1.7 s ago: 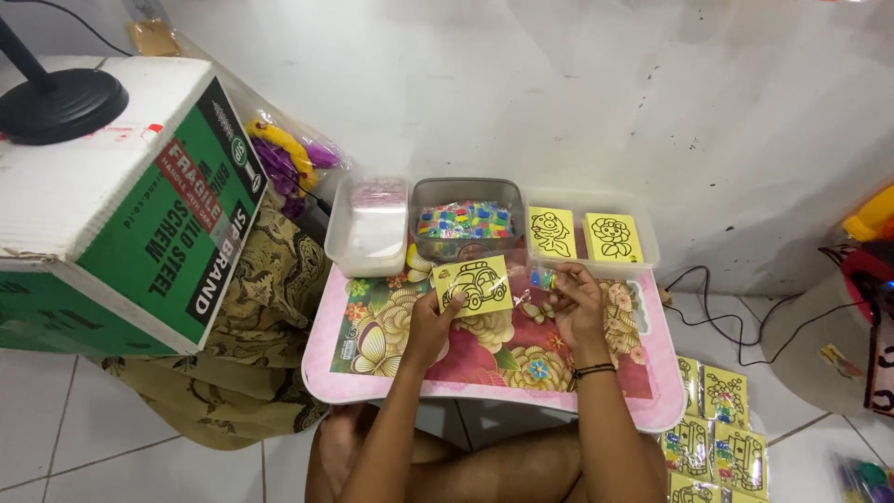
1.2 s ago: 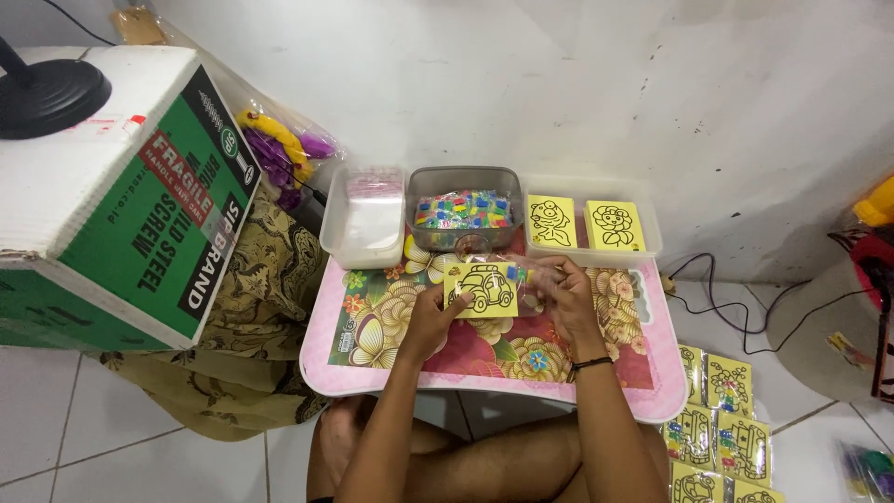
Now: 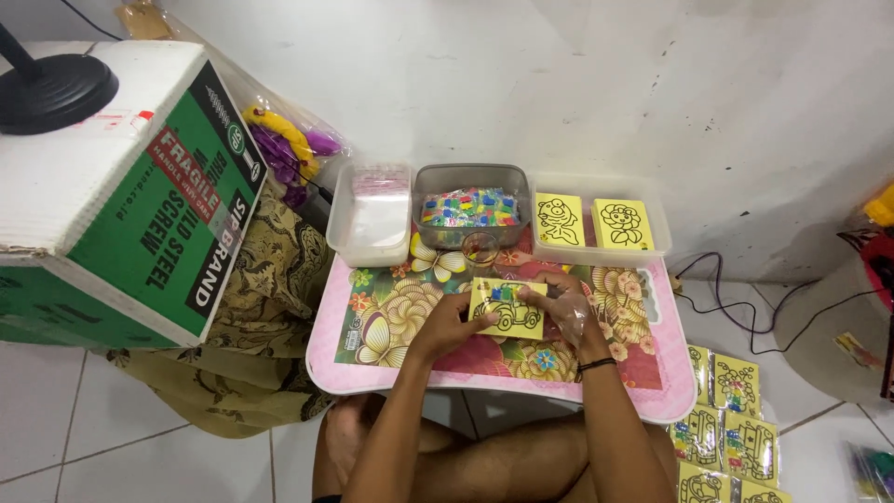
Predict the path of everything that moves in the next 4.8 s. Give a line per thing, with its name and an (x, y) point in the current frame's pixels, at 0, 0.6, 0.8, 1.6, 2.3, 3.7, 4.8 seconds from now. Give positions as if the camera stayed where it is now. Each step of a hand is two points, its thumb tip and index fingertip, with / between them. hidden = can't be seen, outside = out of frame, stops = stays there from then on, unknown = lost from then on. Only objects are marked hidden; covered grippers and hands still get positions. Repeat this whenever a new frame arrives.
yellow card with car drawing: (507, 309) (500, 310) (501, 310) (501, 310) (503, 312) (495, 275) (483, 287)
clear bag with colorful sachets: (507, 296) (504, 296) (501, 298) (501, 299) (501, 301) (485, 285) (480, 296)
left hand: (492, 319)/(487, 323) (487, 298)/(463, 326) (488, 296)/(462, 324) (487, 298)/(465, 325) (487, 301)/(471, 325) (493, 303)/(482, 283) (492, 306)/(480, 286)
right hand: (513, 288)/(521, 291) (522, 294)/(530, 303) (512, 299)/(517, 298) (510, 300)/(514, 294) (509, 303)/(518, 295) (506, 297)/(510, 301) (503, 304)/(506, 302)

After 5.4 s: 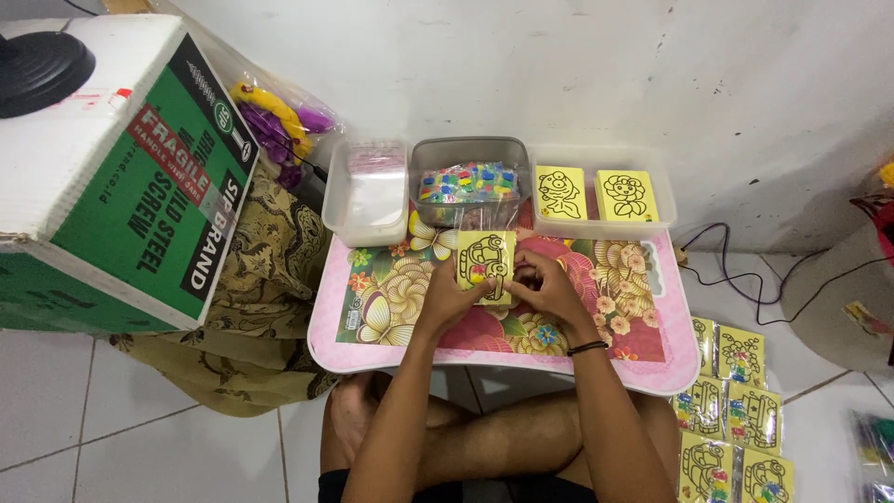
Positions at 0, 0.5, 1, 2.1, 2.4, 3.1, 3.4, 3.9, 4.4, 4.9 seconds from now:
yellow card with car drawing: (486, 267) (487, 268) (494, 277) (497, 286) (503, 294) (505, 295) (508, 297) (508, 295) (505, 296) (519, 296)
clear bag with colorful sachets: (482, 275) (483, 276) (487, 288) (489, 291) (496, 302) (499, 306) (502, 309) (504, 311) (500, 310) (512, 307)
left hand: (495, 284)/(484, 267) (498, 287)/(485, 269) (479, 266)/(477, 250) (488, 271)/(491, 278) (475, 264)/(474, 251) (473, 264)/(478, 260) (479, 267)/(480, 265) (476, 263)/(479, 268) (472, 262)/(474, 268) (491, 275)/(493, 267)
right hand: (506, 287)/(508, 274) (507, 281)/(509, 273) (516, 270)/(518, 271) (527, 267)/(540, 225) (525, 270)/(528, 240) (525, 268)/(525, 257) (526, 268)/(529, 260) (529, 265)/(529, 260) (533, 264)/(531, 260) (543, 264)/(536, 260)

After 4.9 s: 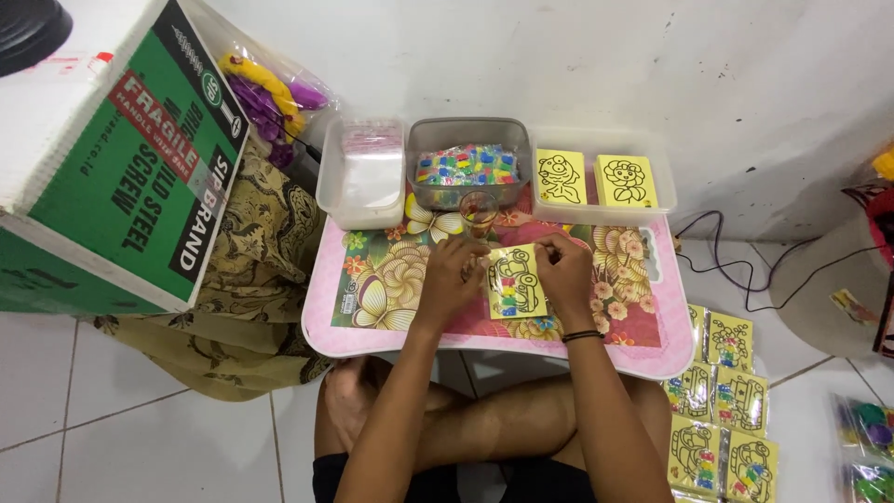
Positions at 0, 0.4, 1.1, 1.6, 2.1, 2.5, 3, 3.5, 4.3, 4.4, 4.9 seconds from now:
yellow card with car drawing: (515, 281) (512, 282) (502, 286) stops
left hand: (488, 260)/(490, 252) (487, 264)/(494, 260) (504, 273)/(496, 270) (503, 273)/(495, 266) (488, 269)/(490, 258) (489, 268)/(490, 259) (491, 265)/(489, 257) (479, 263)/(476, 260) (476, 257)/(472, 246) (478, 268)/(471, 247) (477, 266)/(472, 246)
right hand: (540, 249)/(533, 245) (538, 252)/(534, 240) (512, 270)/(509, 237) (511, 270)/(509, 238) (514, 263)/(515, 236) (499, 280)/(491, 257) (519, 269)/(512, 248) (519, 271)/(527, 244) (521, 261)/(525, 260) (522, 259)/(527, 260) (524, 271)/(548, 257)

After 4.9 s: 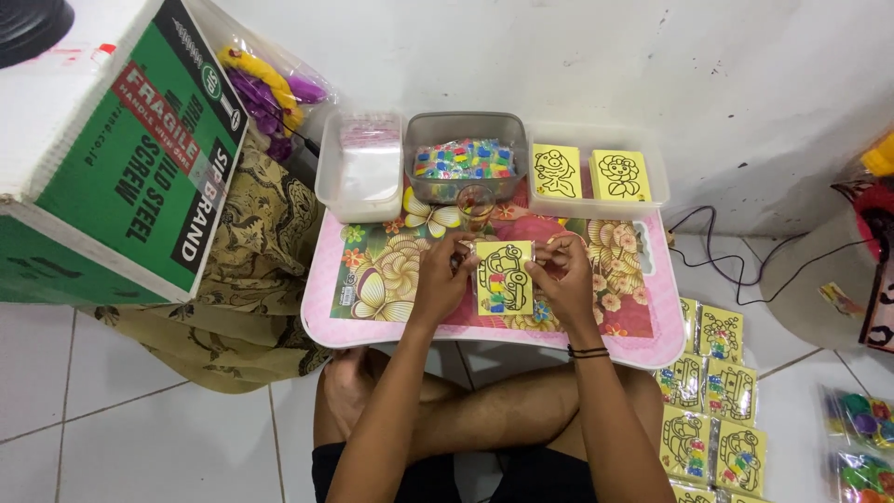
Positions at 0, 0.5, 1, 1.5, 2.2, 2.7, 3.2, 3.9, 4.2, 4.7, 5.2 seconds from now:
yellow card with car drawing: (504, 277) (524, 267) (624, 281) (816, 340) (834, 368) (777, 318) (747, 301) (752, 295) (747, 299) stops
clear bag with colorful sachets: (497, 289) (515, 280) (603, 292) (786, 350) (800, 376) (750, 328) (727, 313) hidden hidden hidden hidden
left hand: (479, 258)/(474, 239) (472, 252)/(473, 240) (476, 260)/(467, 273) (472, 260)/(464, 276) (470, 264)/(461, 276) (461, 261)/(455, 277) (445, 268)/(439, 281) stops
right hand: (526, 263)/(549, 249) (546, 253)/(564, 244) (614, 267)/(623, 256) (802, 327)/(807, 318) (805, 368)/(814, 352) (757, 327)/(760, 314) (738, 316)/(734, 302) (682, 298)/(711, 294) (665, 310)/(697, 296) stops

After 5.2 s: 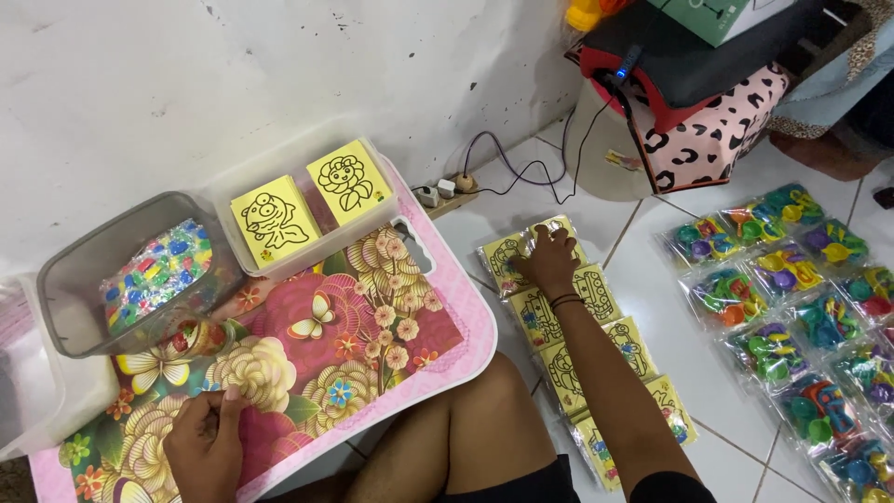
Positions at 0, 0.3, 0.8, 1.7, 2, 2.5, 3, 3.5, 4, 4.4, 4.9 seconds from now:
yellow card with car drawing: (550, 246) (552, 246) (552, 247) (554, 249) (552, 248) (551, 247) (529, 281) stops
left hand: (234, 395)/(239, 406) (238, 394)/(244, 405) (238, 396)/(240, 407) (236, 396)/(240, 409) (236, 395)/(240, 408) (238, 395)/(241, 407) (240, 385)/(246, 398) (209, 379)/(212, 394) (224, 362)/(224, 360) (212, 350)/(196, 337) (30, 335)/outside
right hand: (511, 262)/(538, 230) (510, 268)/(537, 231) (511, 262)/(539, 230) (518, 260)/(548, 235) (517, 262)/(544, 236) (517, 261)/(546, 233) (516, 216)/(529, 189) (306, 257)/(300, 238) (246, 304)/(273, 301) (274, 299)/(298, 297) (287, 304)/(318, 305)

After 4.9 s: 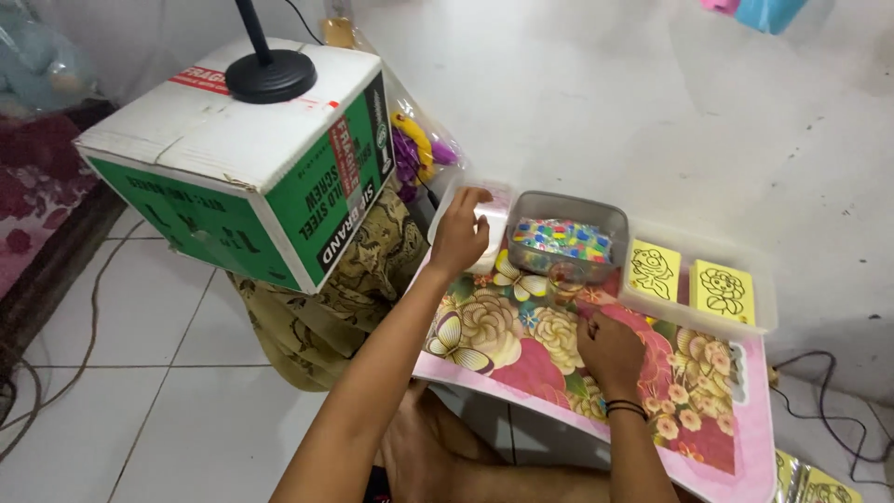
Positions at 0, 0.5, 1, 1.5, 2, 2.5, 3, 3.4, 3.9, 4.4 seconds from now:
empty clear plastic bag: hidden (479, 216) (479, 219) (526, 204) (605, 324) (613, 334) (578, 329) (579, 341) (592, 344) (593, 330)
left hand: (479, 222)/(489, 201) (491, 237)/(478, 246) (486, 242)/(474, 244) (511, 225)/(522, 209) (581, 330)/(585, 323) (583, 348)/(583, 342) (537, 307)/(528, 314) (559, 338)/(560, 328) (572, 332)/(571, 337) (566, 325)/(552, 348)
right hand: (581, 323)/(594, 342) (581, 326)/(592, 345) (584, 329)/(595, 347) (620, 326)/(616, 340) (677, 333)/(622, 328) (631, 332)/(618, 331) (630, 327)/(623, 333) stops

